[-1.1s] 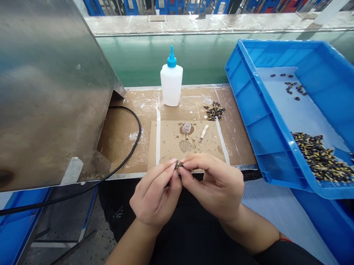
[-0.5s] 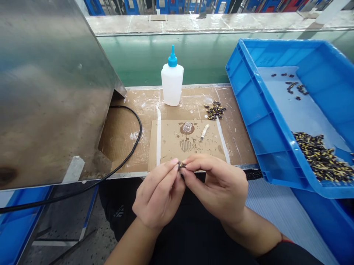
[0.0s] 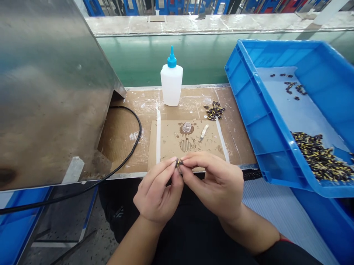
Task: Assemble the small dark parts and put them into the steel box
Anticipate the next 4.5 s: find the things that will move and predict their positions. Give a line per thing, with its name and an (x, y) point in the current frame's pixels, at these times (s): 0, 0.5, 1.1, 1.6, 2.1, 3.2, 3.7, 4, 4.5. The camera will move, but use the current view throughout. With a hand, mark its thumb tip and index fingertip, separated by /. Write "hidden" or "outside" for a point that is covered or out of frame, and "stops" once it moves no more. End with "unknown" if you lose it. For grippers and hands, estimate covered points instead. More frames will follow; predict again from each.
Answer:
right hand: (184, 165)/(183, 166) (185, 163)/(184, 166) (183, 165)/(178, 167) (183, 165)/(179, 169) (182, 169)/(181, 174) (182, 168)/(181, 173) (182, 169)/(180, 174) (182, 165)/(179, 170) (181, 167)/(178, 168)

